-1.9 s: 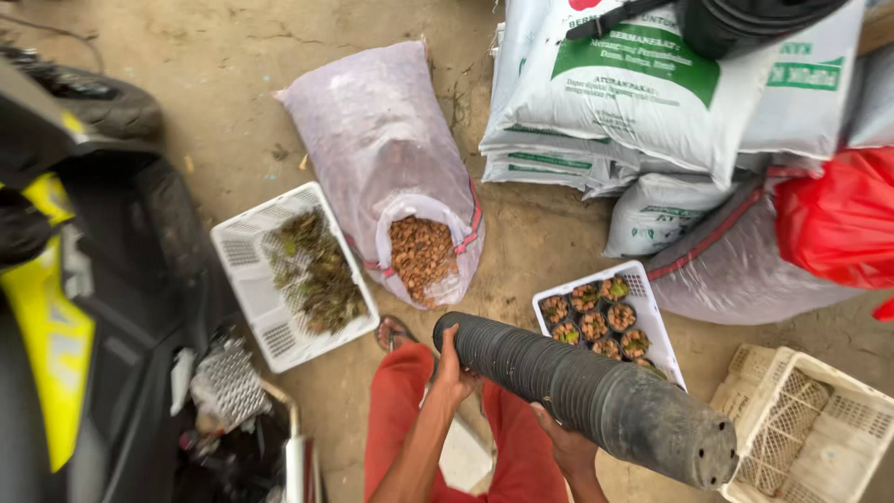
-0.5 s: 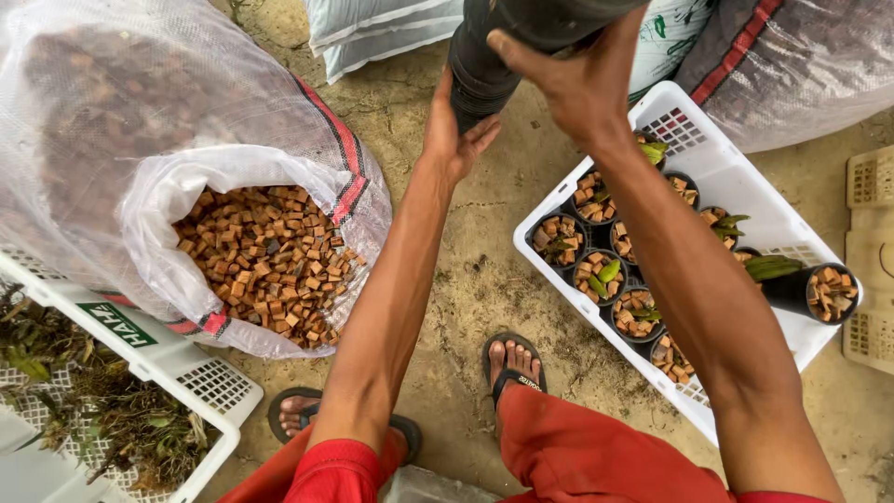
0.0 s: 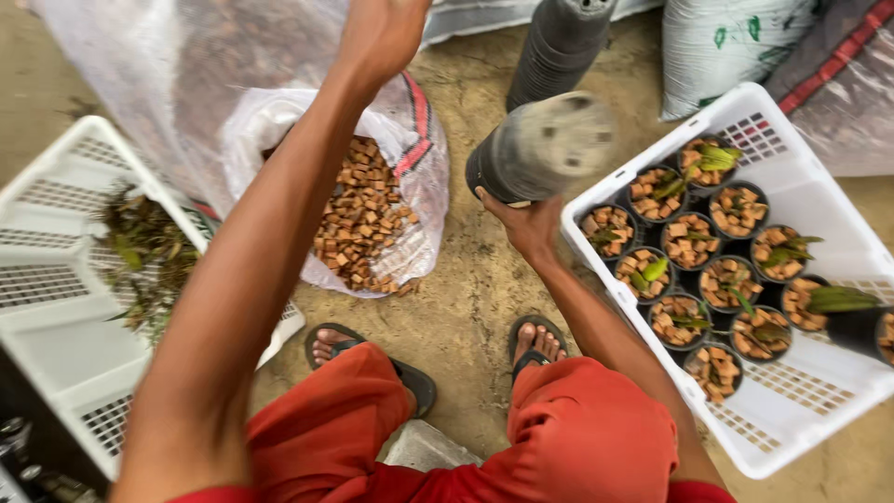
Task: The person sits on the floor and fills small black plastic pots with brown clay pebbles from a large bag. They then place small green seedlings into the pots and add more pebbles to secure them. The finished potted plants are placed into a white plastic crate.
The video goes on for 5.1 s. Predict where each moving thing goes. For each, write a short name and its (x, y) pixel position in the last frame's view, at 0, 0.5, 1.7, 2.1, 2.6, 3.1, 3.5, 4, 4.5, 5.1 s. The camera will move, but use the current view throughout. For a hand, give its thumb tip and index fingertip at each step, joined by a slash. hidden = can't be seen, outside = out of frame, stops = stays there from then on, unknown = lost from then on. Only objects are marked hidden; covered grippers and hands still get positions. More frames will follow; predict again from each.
short stack of black plastic pots: (531, 154) (461, 120) (404, 115) stops
small black plastic pot: hidden hidden (215, 354) (298, 326) (279, 289) (293, 302) (282, 308) (301, 328) (265, 337) (294, 318)
handful of brown chips: hidden hidden hidden (204, 226) (190, 185) (238, 312) (235, 325) (181, 344) stops
left hand: (422, 1)/outside (307, 308)/(297, 288) (280, 332)/(259, 298) (339, 332)/(326, 315) (320, 294)/(312, 287) (320, 288)/(321, 282) (317, 301)/(317, 292) (336, 320)/(336, 308) (298, 337)/(301, 327) (323, 315)/(320, 307)
right hand: (481, 193)/(519, 157) (441, 169)/(506, 138) (283, 283)/(308, 249) (292, 266)/(282, 206) (293, 183)/(285, 161) (330, 288)/(333, 283) (348, 291)/(336, 287) (308, 269)/(279, 266) (396, 295)/(383, 281) (350, 244)/(334, 222)

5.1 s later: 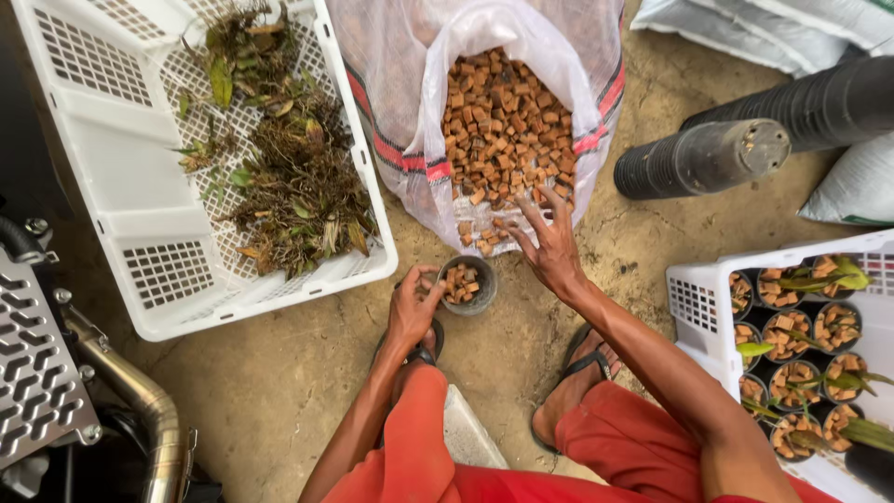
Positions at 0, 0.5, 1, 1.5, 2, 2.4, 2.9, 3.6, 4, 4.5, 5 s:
small black plastic pot: (467, 285) (465, 286) (464, 282) (464, 282) (464, 282) (452, 300) (459, 275) stops
small green seedling: hidden hidden hidden hidden hidden hidden (268, 193) (299, 166) (448, 258) (443, 267) (443, 264)
left hand: (442, 282)/(436, 271) (446, 294)/(437, 281) (444, 258)/(428, 252) (470, 199)/(439, 201) (453, 237)/(443, 243) (325, 198)/(317, 197) (298, 211)/(281, 182) (306, 181)/(299, 164) (457, 259)/(454, 249) (456, 272)/(455, 262) (449, 273)/(449, 264)
right hand: (518, 232)/(522, 203) (483, 231)/(483, 213) (519, 194)/(530, 168) (542, 244)/(521, 218) (529, 258)/(535, 257) (477, 301)/(482, 283) (487, 266)/(496, 251) (491, 243)/(491, 234) (497, 200)/(497, 198) (454, 179)/(477, 126) (508, 143)/(517, 134)

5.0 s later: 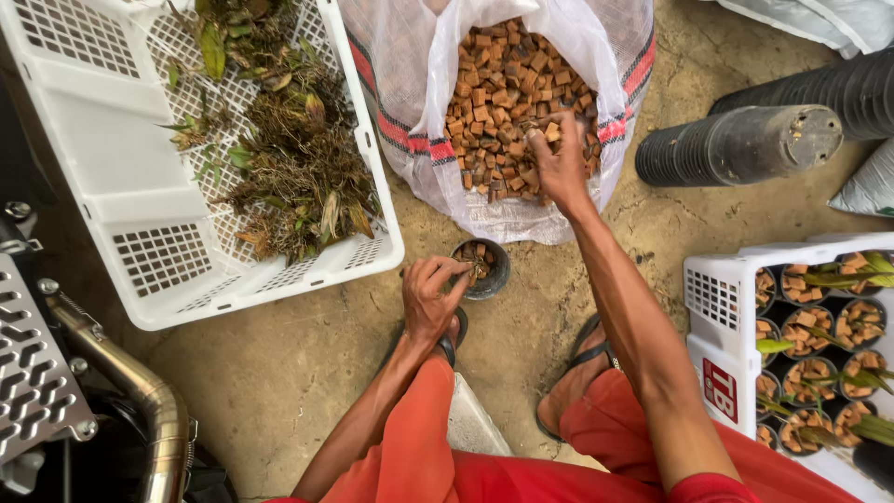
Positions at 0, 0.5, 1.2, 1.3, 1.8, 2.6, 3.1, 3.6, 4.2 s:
small black plastic pot: (481, 268) (481, 268) (487, 279) (489, 266) (467, 246) (469, 252) (469, 247) (473, 251) (486, 248)
small green seedling: (458, 265) (450, 271) (486, 276) (489, 263) (465, 244) (462, 250) hidden hidden hidden
left hand: (465, 276)/(465, 268) (469, 283)/(468, 277) (480, 286)/(472, 274) (481, 284)/(470, 270) (459, 269)/(432, 260) (464, 255)/(460, 245) (462, 251)/(455, 242) (468, 261)/(460, 239) (485, 263)/(477, 236)
right hand: (533, 135)/(543, 125) (467, 264)/(467, 247) (503, 274)/(519, 238) (508, 263)/(509, 239) (477, 184)/(517, 137) (533, 188)/(525, 190) (480, 260)/(481, 242) (507, 221)/(512, 219) (531, 216)/(534, 198)

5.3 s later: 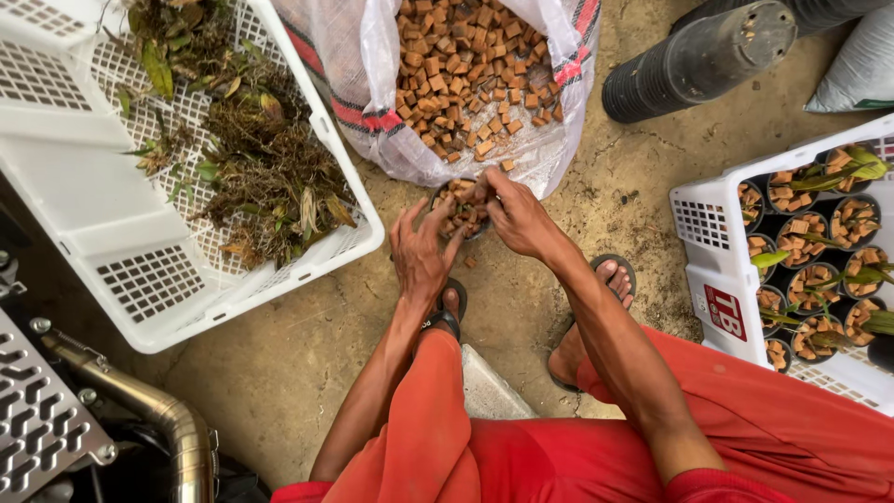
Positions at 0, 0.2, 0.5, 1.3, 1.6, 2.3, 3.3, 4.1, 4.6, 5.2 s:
small black plastic pot: (461, 210) (460, 215) (469, 212) (464, 207) (457, 208) (451, 212) (449, 224) (452, 213) (452, 205) (458, 213)
left hand: (460, 237)/(449, 212) (455, 229)/(440, 207) (437, 220)/(433, 210) (435, 221)/(424, 206) (431, 227)/(419, 211) (430, 236)/(417, 222) (409, 209)/(407, 207) (427, 211)/(423, 206) (434, 200)/(421, 186) (443, 178)/(429, 174)
right hand: (483, 212)/(472, 205) (503, 207)/(492, 201) (499, 225)/(496, 215) (438, 263)/(433, 250) (435, 265)/(423, 259) (463, 214)/(461, 210) (483, 181)/(477, 180) (462, 192)/(477, 176) (474, 195)/(480, 178) (461, 192)/(482, 185)

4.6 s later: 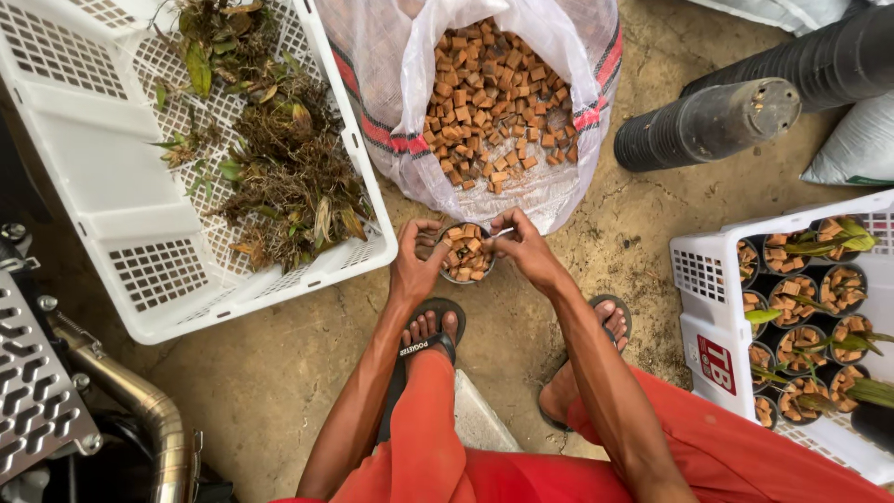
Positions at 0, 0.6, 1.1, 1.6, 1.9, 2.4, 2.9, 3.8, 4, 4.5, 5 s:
small black plastic pot: (465, 253) (469, 261) (467, 258) (467, 258) (464, 259) (471, 262) (465, 258) outside outside outside (877, 491)
left hand: (450, 247)/(438, 232) (461, 227)/(446, 221) (423, 223)/(415, 212) (418, 219)/(412, 212) (418, 256)/(418, 249) (469, 253)/(468, 244) (441, 249)/(429, 238) (654, 310)/(651, 292) (680, 365)/(674, 345) (677, 397)/(662, 376) (678, 398)/(661, 375)
right hand: (488, 246)/(495, 231) (475, 242)/(494, 236) (499, 232)/(504, 239) (498, 231)/(499, 235) (478, 254)/(494, 240) (492, 249)/(494, 247) (492, 245)/(504, 245) outside outside outside outside

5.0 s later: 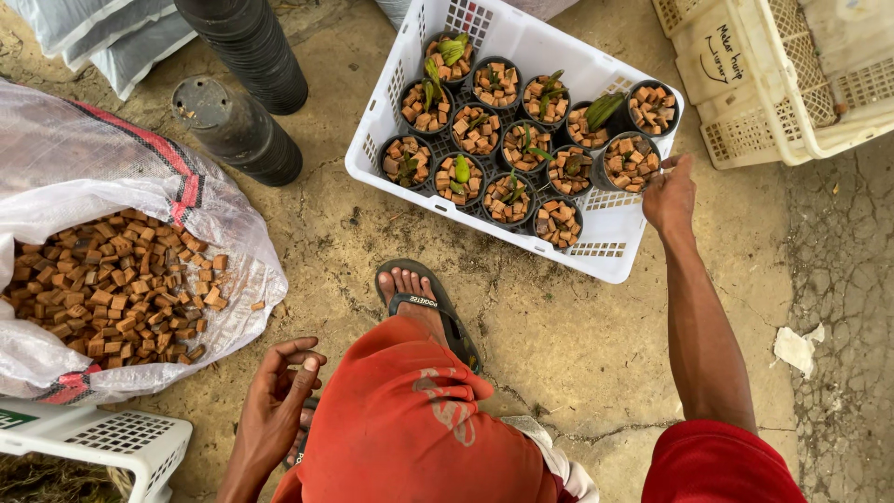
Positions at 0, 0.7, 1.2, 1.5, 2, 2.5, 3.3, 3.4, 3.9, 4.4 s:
small black plastic pot: (627, 162) (577, 181) stops
small black plastic pot: hidden hidden (28, 135) (53, 341) (213, 410) (223, 392) (210, 429) (207, 413) (203, 401) (209, 384)
small black plastic pot: hidden hidden hidden hidden hidden hidden (284, 281) (278, 260) (233, 285) (233, 285)
left hand: (312, 362)/(312, 347) (241, 385)/(243, 365) (164, 431)/(173, 408) (92, 420)/(61, 396) (193, 431)/(176, 430) (196, 403)/(188, 404) (185, 456)/(178, 462) (185, 443)/(181, 449) (178, 430)/(184, 427) (181, 412)/(194, 410)
right hand: (657, 175)/(667, 165) (251, 187)/(263, 177) (11, 173)/(31, 51) outside/(34, 249) (200, 397)/(200, 375) (207, 367)/(208, 360) (300, 249)/(299, 236) (300, 232)/(303, 219) (90, 345)/(68, 274) (128, 352)/(99, 341)

